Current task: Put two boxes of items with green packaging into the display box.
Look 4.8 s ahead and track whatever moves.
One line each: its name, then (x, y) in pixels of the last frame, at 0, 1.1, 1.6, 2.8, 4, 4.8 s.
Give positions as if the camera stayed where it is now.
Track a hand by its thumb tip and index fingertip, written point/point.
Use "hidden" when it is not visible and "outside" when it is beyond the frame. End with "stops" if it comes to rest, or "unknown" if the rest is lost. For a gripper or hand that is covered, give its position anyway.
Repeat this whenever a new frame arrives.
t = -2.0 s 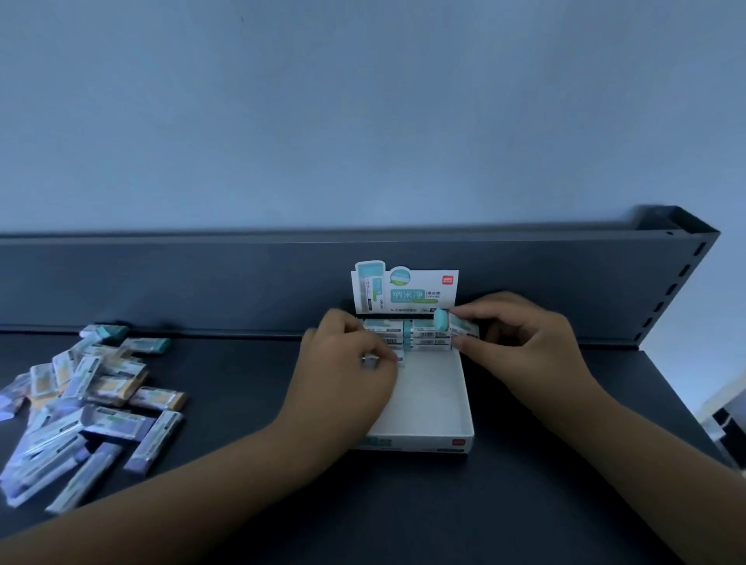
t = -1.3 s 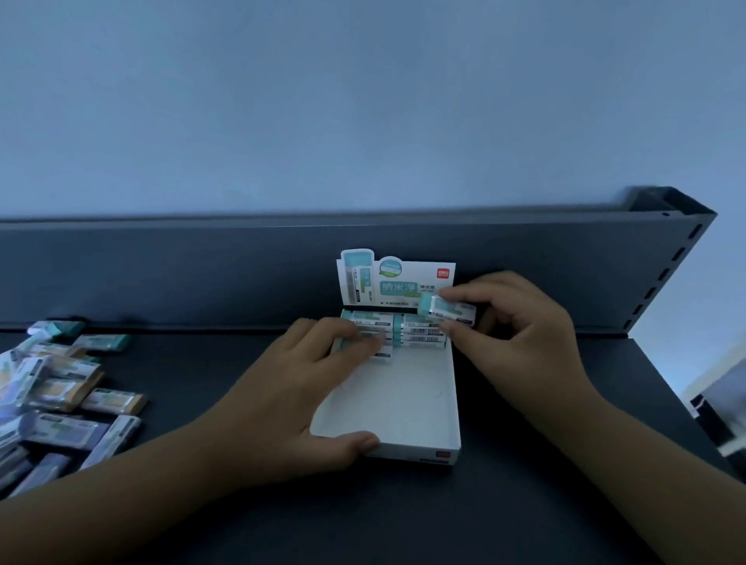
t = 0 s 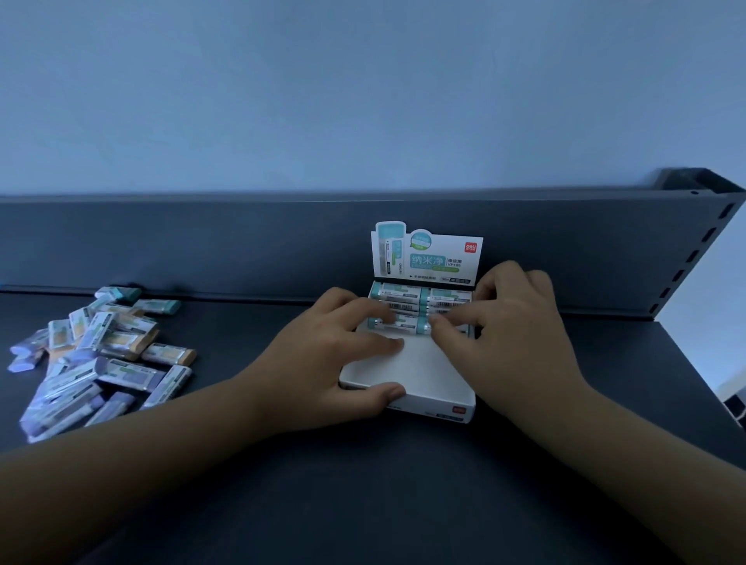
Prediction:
green-and-white eraser box: hidden hidden hidden hidden (69, 289) (87, 343)
green-and-white eraser box: (156, 306) (156, 306) (156, 306) (156, 306) (131, 273) (172, 342)
left hand: (401, 382)/(397, 345) (403, 377)/(388, 324) (309, 366)/(287, 333) outside/(1, 297) (42, 260)/(73, 233) (92, 359)/(86, 328)
right hand: (434, 314)/(441, 312) (457, 298)/(460, 318) (338, 360)/(378, 340) (73, 303)/(101, 303) (115, 278)/(131, 280) (147, 349)/(167, 319)

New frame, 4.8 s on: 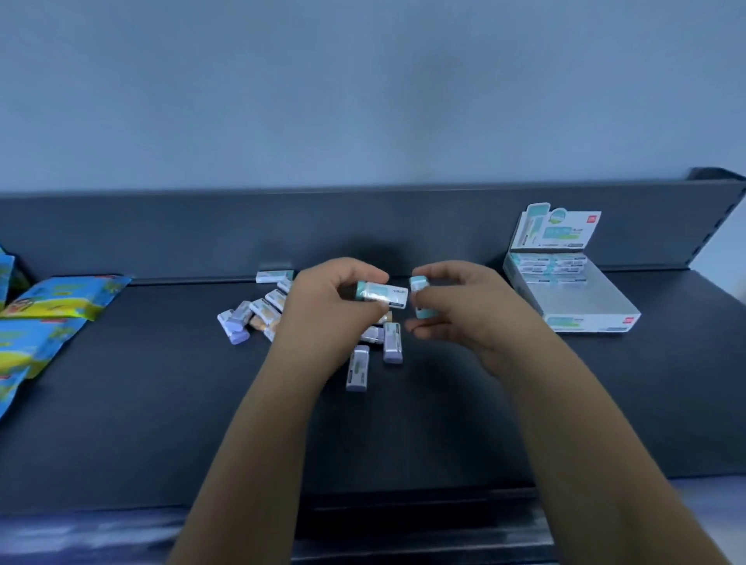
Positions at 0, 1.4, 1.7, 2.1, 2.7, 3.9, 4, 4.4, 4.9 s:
green-and-white eraser box: (382, 295) (578, 248) (573, 257) (560, 263) (541, 276) (543, 273) (543, 274) (539, 275) (547, 273)
green-and-white eraser box: (421, 296) (641, 267) (630, 264) (602, 254) (585, 254) (579, 257) stops
left hand: (380, 309)/(388, 282) (584, 254)/(601, 235) (579, 258)/(590, 240) (567, 258)/(571, 242) (546, 268)/(547, 260) (543, 269)/(536, 278) (540, 270)/(534, 281) (532, 283)/(531, 287) (567, 271)/(539, 275)
right hand: (412, 301)/(412, 279) (642, 280)/(636, 260) (636, 274)/(625, 256) (616, 260)/(597, 246) (587, 265)/(588, 247) (594, 256)/(581, 276) (594, 256)/(578, 274) (593, 252)/(568, 265) (584, 260)/(576, 280)

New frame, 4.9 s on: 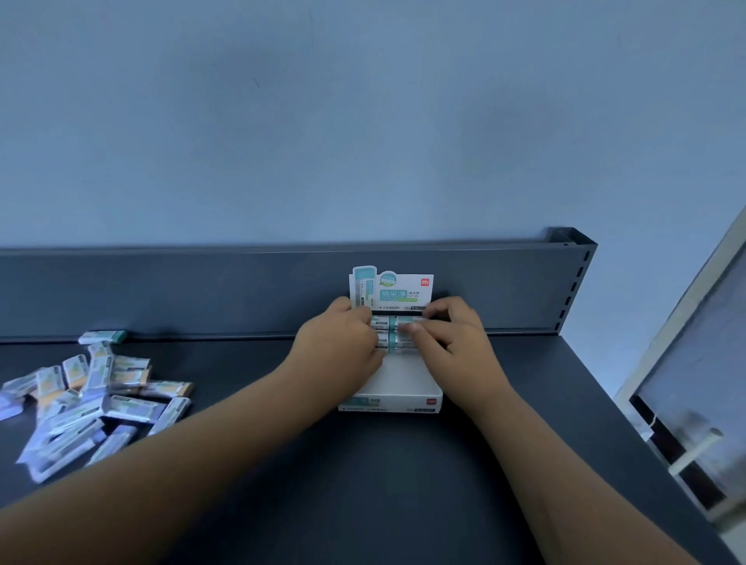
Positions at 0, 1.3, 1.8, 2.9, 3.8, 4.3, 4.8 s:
green-and-white eraser box: (103, 337) (103, 337) (103, 337) (71, 349) outside outside outside
orange-and-white eraser box: (167, 388) hidden (106, 379) (151, 388) (147, 391) (129, 386) hidden
left hand: (389, 339)/(373, 340) (81, 382)/(91, 386) (18, 375)/(44, 354) (36, 353)/(41, 350) outside outside outside
right hand: (412, 327)/(410, 347) (88, 440)/(103, 403) (38, 393)/(67, 367) (93, 395)/(139, 379) (150, 419)/(180, 381) (119, 389)/(132, 358) (96, 386)/(91, 401)

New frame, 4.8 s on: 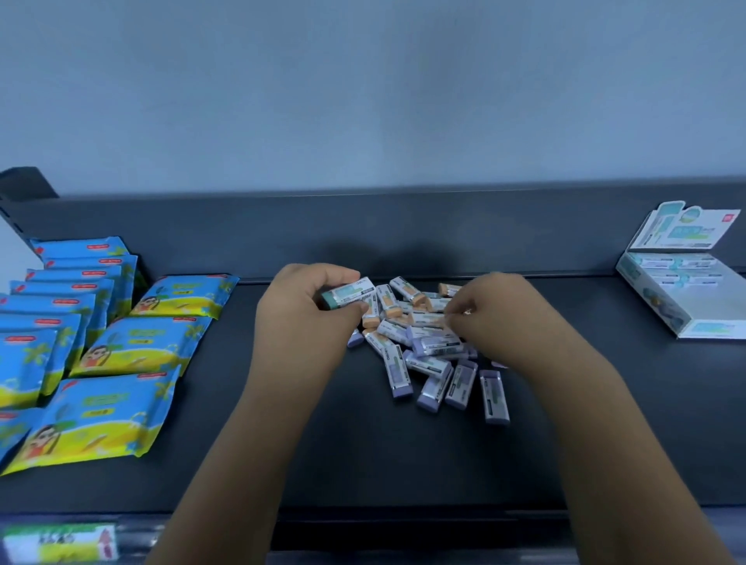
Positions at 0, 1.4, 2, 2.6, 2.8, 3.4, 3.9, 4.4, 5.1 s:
green-and-white eraser box: (347, 292) (446, 304) (517, 315) (720, 314) outside (696, 265) (659, 265) (663, 267) (669, 264)
green-and-white eraser box: hidden (504, 288) (582, 317) outside outside (737, 250) (733, 258) (734, 253) (720, 265)
left hand: (359, 305)/(360, 277) (460, 314)/(459, 292) (519, 332)/(532, 301) (721, 331)/(738, 302) outside (697, 274)/(707, 255) (662, 276)/(665, 256) (664, 275)/(669, 254) (655, 271)/(669, 255)
right hand: (459, 316)/(453, 330) (515, 293)/(515, 277) (586, 332)/(592, 308) outside outside (741, 261)/outside (737, 267)/(743, 245) (735, 262)/(745, 241) (721, 270)/(728, 255)

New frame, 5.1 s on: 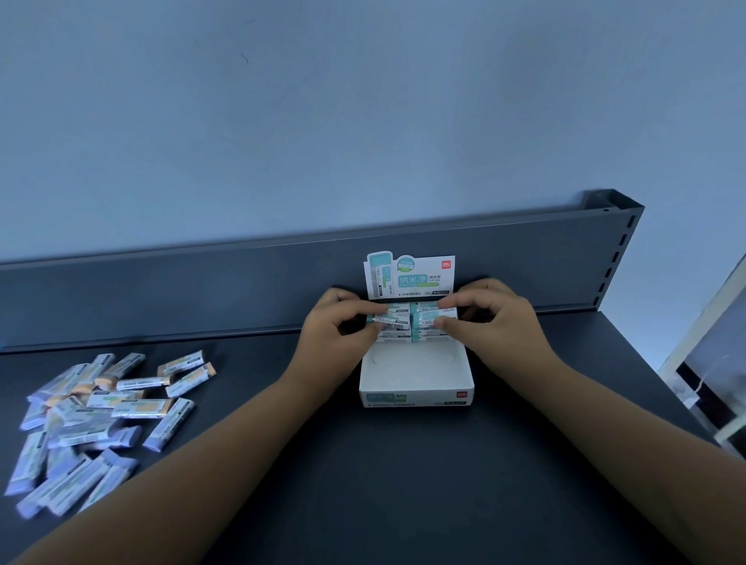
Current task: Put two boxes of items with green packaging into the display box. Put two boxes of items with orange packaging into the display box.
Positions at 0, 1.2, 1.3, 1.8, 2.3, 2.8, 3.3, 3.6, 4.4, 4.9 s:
left hand: (377, 324)/(385, 307) (383, 324)/(386, 317) (383, 324)/(386, 312) (381, 322)/(382, 314) (376, 323)/(381, 315) (380, 316)/(369, 308) (181, 454)/(182, 415) (50, 514)/(55, 485) outside/(2, 405) (22, 416)/(44, 408)
right hand: (437, 322)/(440, 305) (442, 318)/(441, 303) (442, 319)/(441, 303) (441, 316)/(440, 309) (445, 315)/(440, 309) (443, 322)/(438, 306) (239, 432)/(277, 391) (109, 486)/(164, 443) (1, 389)/(7, 392) (80, 389)/(81, 385)

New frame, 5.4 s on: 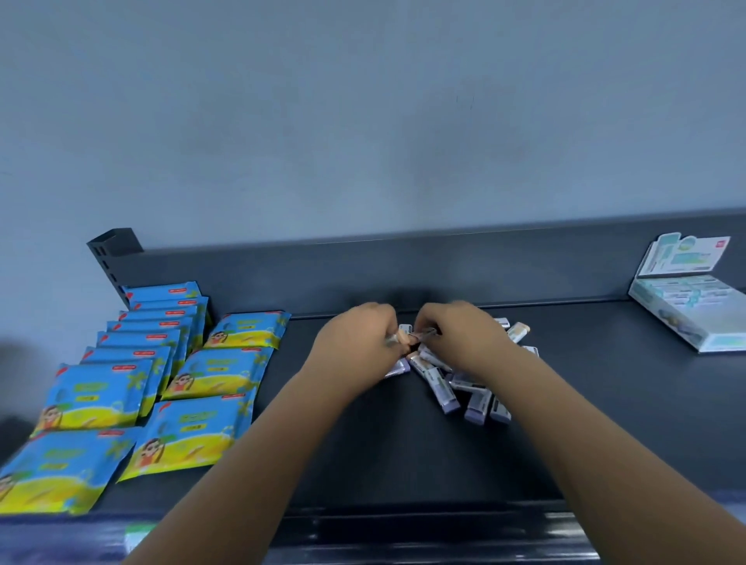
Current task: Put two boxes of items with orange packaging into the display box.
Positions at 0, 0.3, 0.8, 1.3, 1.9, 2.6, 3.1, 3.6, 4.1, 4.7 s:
orange-and-white eraser box: (400, 338) (405, 311) (455, 336) (541, 364) (655, 329) (742, 307) (692, 307) (682, 309) (690, 305) (692, 312)
orange-and-white eraser box: (422, 335) (425, 331) (522, 335) (583, 355) (687, 329) outside outside (745, 278) (726, 300) (713, 313)
left hand: (403, 342)/(386, 338) (417, 322)/(403, 313) (462, 343)/(462, 327) (547, 377)/(548, 351) (656, 342)/(673, 317) (745, 311)/outside (694, 300)/(697, 298) (675, 307)/(682, 301) (692, 304)/(679, 301) (680, 304)/(675, 308)
right hand: (428, 337)/(420, 331) (436, 335)/(443, 345) (532, 342)/(517, 332) (596, 363)/(580, 347) (702, 336)/(681, 323) outside outside/(735, 282) outside/(740, 273) outside/(726, 297) (743, 310)/(742, 310)

